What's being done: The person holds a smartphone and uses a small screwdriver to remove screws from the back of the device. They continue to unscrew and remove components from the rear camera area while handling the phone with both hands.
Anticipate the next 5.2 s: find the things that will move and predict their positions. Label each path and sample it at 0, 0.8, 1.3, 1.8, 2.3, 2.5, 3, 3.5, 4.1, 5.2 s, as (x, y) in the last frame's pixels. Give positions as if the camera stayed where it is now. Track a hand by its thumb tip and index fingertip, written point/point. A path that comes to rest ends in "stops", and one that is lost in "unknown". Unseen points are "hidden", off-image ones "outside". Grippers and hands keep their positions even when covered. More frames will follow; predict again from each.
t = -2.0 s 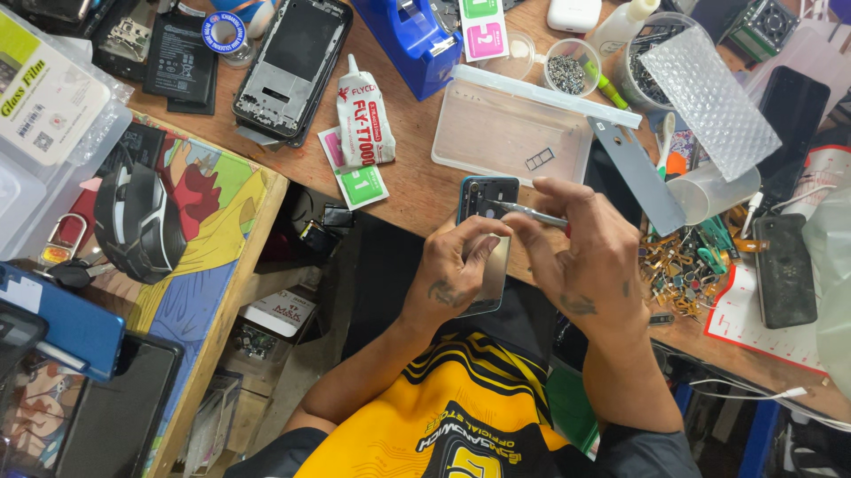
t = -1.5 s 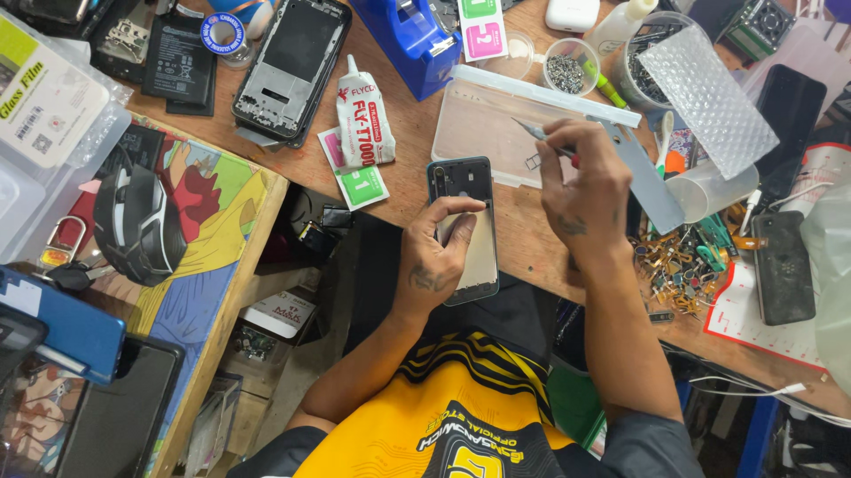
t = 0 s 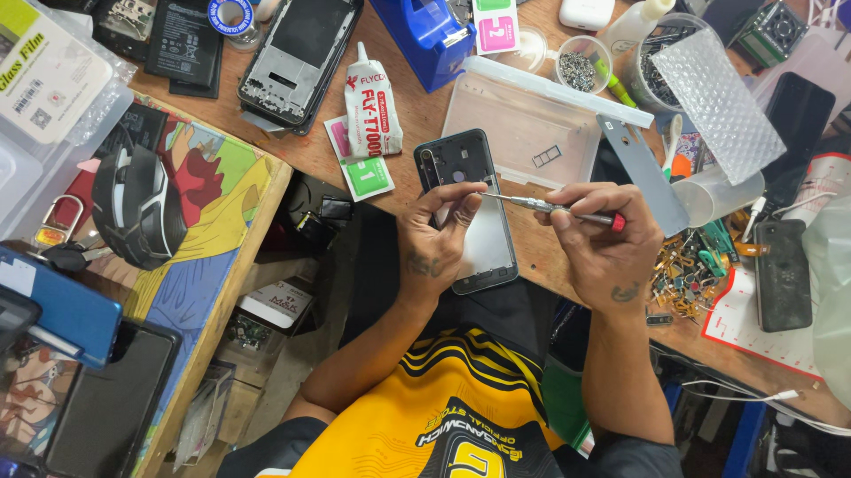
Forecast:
teal smartphone with back cover removed: (468, 212) (468, 219) (479, 228) (483, 233) (484, 235) (485, 236) (484, 241) (479, 241) (447, 223) (448, 227)
small silver screwdriver with red cap: (552, 208) (573, 227) (597, 215) (586, 199) (579, 195) (573, 199) (570, 203) (565, 193) (554, 145) (536, 178)
left hand: (480, 197)/(483, 188) (495, 222)/(494, 213) (506, 229)/(505, 208) (508, 232)/(508, 215) (505, 234)/(511, 220) (505, 235)/(513, 221) (504, 240)/(513, 228) (499, 238)/(506, 227) (463, 209)/(465, 198) (461, 213)/(466, 204)
right hand: (557, 213)/(580, 205) (575, 224)/(598, 212) (590, 215)/(627, 209) (576, 199)/(609, 195) (581, 212)/(614, 167) (591, 187)/(589, 154) (571, 188)/(586, 156) (558, 188)/(588, 159) (545, 145)/(565, 149) (529, 180)/(554, 187)

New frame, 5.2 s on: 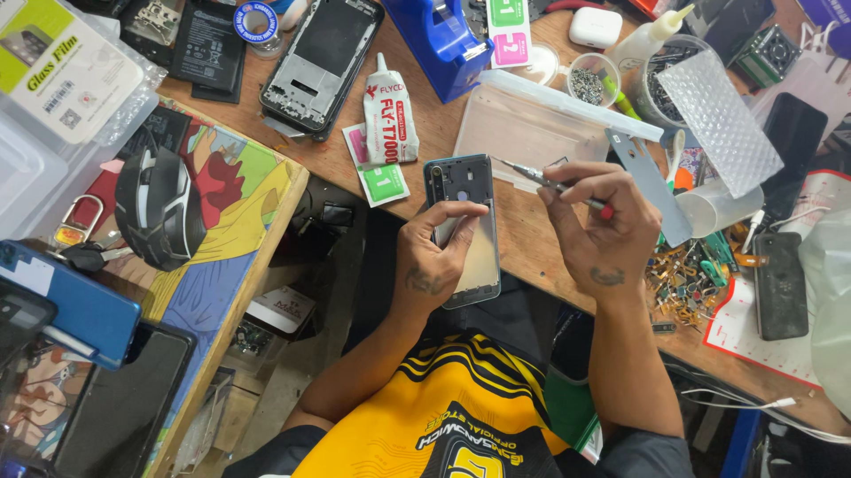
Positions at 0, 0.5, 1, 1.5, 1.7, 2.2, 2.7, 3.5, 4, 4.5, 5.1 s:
teal smartphone with back cover removed: (464, 231) (476, 238) (475, 239) (477, 240) (477, 239) (470, 232) (472, 232) (479, 235) (482, 235) (484, 240) (489, 246)
small silver screwdriver with red cap: (553, 186) (546, 200) (546, 202) (552, 204) (556, 202) (561, 215) (566, 236) (571, 239) (574, 234) (566, 211) (568, 211)
left hand: (477, 219)/(482, 210) (489, 226)/(495, 220) (490, 226)/(496, 219) (491, 229)/(499, 223) (493, 230)/(500, 225) (482, 218)/(485, 209) (487, 220)/(486, 218) (491, 220)/(491, 222) (494, 219)/(494, 221) (496, 235)/(506, 225) (497, 245)/(511, 233)
right hand: (546, 188)/(570, 195) (542, 208)/(569, 218) (543, 210)/(569, 222) (544, 210)/(572, 215) (548, 206)/(579, 210) (555, 221)/(589, 220) (556, 240)/(591, 239) (560, 240)/(599, 241) (567, 233)/(601, 232) (558, 207)/(598, 214) (572, 215)/(595, 175)

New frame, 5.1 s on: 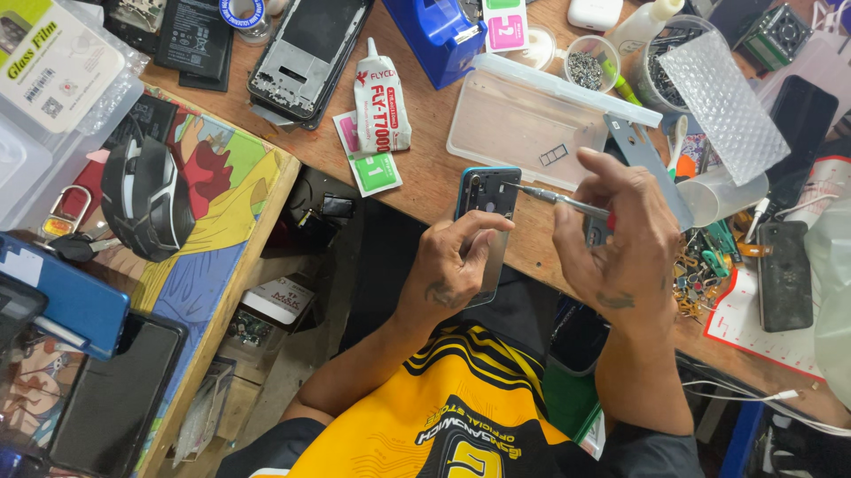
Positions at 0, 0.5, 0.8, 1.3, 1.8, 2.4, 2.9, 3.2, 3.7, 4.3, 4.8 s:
teal smartphone with back cover removed: (483, 238) (483, 240) (482, 240) (460, 227) (456, 224) (468, 232) (473, 234) (473, 235) (473, 235) (465, 225) (468, 232)
small silver screwdriver with red cap: (561, 200) (555, 202) (552, 201) (529, 113) (521, 107) (537, 186) (539, 185) (538, 189) (551, 191) (563, 222) (569, 230)
left hand: (491, 236)/(505, 224) (490, 240)/(506, 229) (489, 238)/(506, 230) (469, 214)/(479, 209) (464, 212)/(474, 207) (477, 225)/(486, 225) (481, 228)/(490, 229) (481, 229)/(491, 229) (481, 229)/(490, 227) (479, 212)/(479, 210) (487, 222)/(485, 219)
right hand: (566, 205)/(589, 163) (568, 190)/(570, 159) (544, 187)/(564, 161) (523, 116)/(539, 112) (512, 107)/(523, 104) (536, 187)/(563, 180) (537, 188)/(563, 180) (533, 195)/(561, 184) (548, 194)/(578, 181) (561, 223)/(591, 216) (561, 230)/(595, 215)

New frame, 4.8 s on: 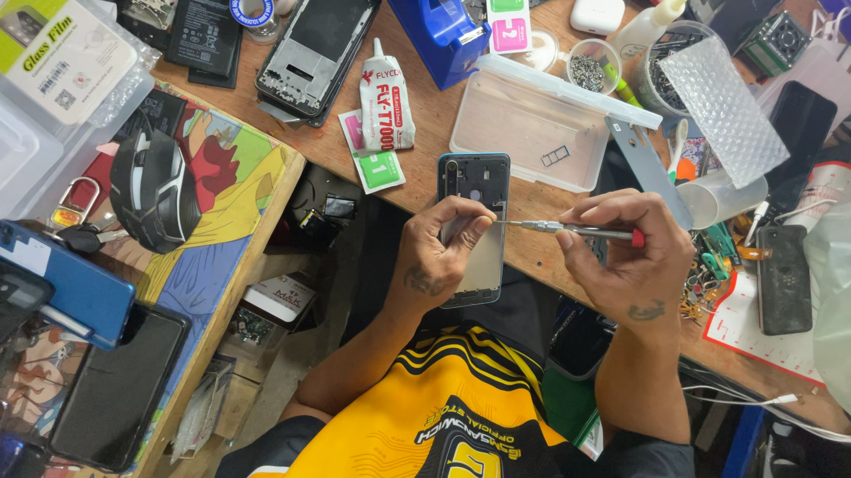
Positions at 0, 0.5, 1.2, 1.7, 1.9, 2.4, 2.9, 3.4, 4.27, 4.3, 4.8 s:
teal smartphone with back cover removed: (472, 230) (478, 233) (488, 241) (491, 243) (488, 243) (488, 244) (476, 240) (459, 224) (461, 228) stops
small silver screwdriver with red cap: (572, 228) (577, 232) (568, 209) (560, 204) (555, 207) (548, 205) (539, 192) (554, 135) (513, 106) (514, 106) (539, 179)
left hand: (491, 220)/(489, 217) (496, 229)/(491, 226) (500, 237)/(512, 225) (498, 241)/(513, 232) (499, 241)/(513, 232) (495, 245)/(509, 238) (483, 236)/(500, 232) (466, 212)/(477, 208) (472, 211)/(480, 210) stops
right hand: (564, 228)/(597, 214) (564, 223)/(602, 211) (552, 206)/(592, 203) (558, 219)/(590, 171) (570, 195)/(560, 163) (548, 184)/(553, 163) (522, 203)/(551, 175) (540, 132)/(562, 140) (510, 111)/(520, 109) (509, 112)/(520, 109) (533, 178)/(550, 179)

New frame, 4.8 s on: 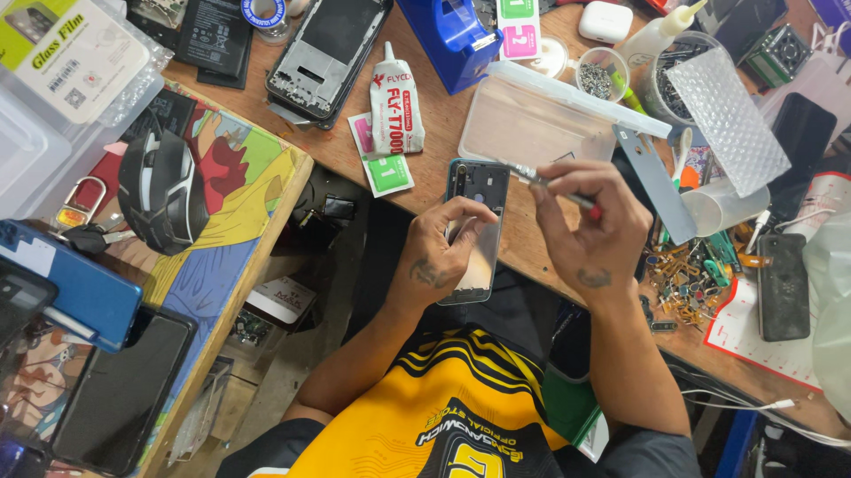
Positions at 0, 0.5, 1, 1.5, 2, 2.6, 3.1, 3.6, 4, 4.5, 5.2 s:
teal smartphone with back cover removed: (472, 232) (480, 240) (483, 241) (489, 249) (492, 250) (506, 265) (485, 242) (482, 241) (488, 235) (503, 226) (497, 226)
small silver screwdriver with red cap: (545, 185) (533, 201) (538, 203) (553, 208) (551, 209) (572, 231) (634, 174) (630, 163) (636, 186) (594, 231) (597, 243)
left hand: (482, 220)/(490, 217) (490, 231)/(500, 225) (490, 235)/(502, 228) (495, 247)/(509, 240) (497, 250)/(512, 244) (509, 268)/(525, 261) (490, 229)/(504, 215) (488, 227)/(502, 207) (504, 216)/(508, 204) (524, 215)/(526, 201) (524, 224)/(525, 213)
right hand: (540, 184)/(556, 186) (527, 204)/(543, 203) (532, 205)/(549, 207) (552, 225)/(580, 167) (561, 194)/(559, 167) (572, 212)/(590, 187) (626, 172)/(635, 173) (625, 165)/(634, 168) (631, 190)/(650, 196) (589, 229)/(614, 235) (591, 241)/(618, 240)

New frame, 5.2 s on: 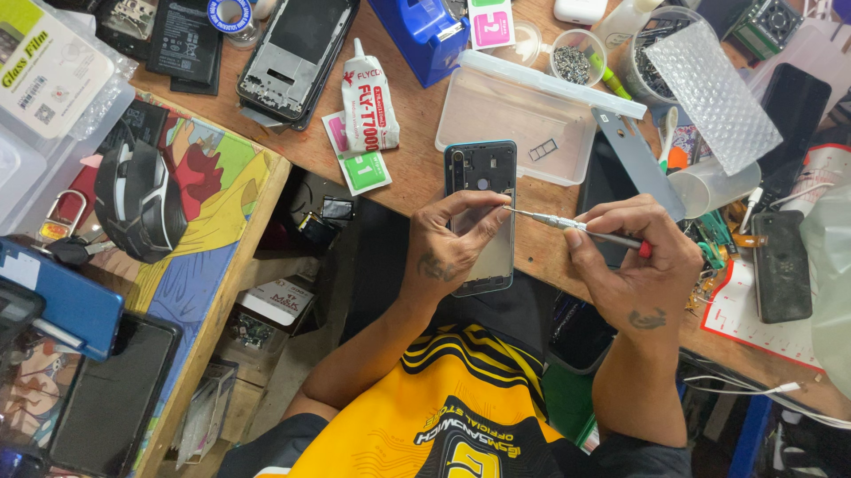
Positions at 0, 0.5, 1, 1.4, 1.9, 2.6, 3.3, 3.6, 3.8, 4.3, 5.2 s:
teal smartphone with back cover removed: (480, 218) (481, 221) (483, 225) (492, 234) (498, 241) (502, 246) (503, 246) (502, 245) (499, 240) (490, 230) (490, 231)
small silver screwdriver with red cap: (578, 228) (584, 230) (588, 233) (572, 230) (553, 222) (549, 228) (548, 228) (544, 226) (558, 219) (588, 243) (588, 247)
left hand: (507, 214)/(508, 203) (508, 219)/(505, 209) (510, 223)/(507, 215) (517, 240)/(518, 232) (521, 249)/(522, 242) (522, 253)/(525, 248) (523, 253)/(526, 248) (519, 251)/(525, 243) (523, 243)/(521, 235) (519, 235)/(513, 224) (520, 239)/(512, 230)
right hand: (573, 227)/(599, 224) (577, 230)/(603, 232) (581, 233)/(608, 235) (567, 228)/(599, 228) (546, 223)/(572, 218) (559, 224)/(571, 177) (548, 228)/(559, 185) (528, 219)/(553, 205) (548, 218)/(577, 208) (573, 236)/(609, 232) (572, 240)/(606, 235)

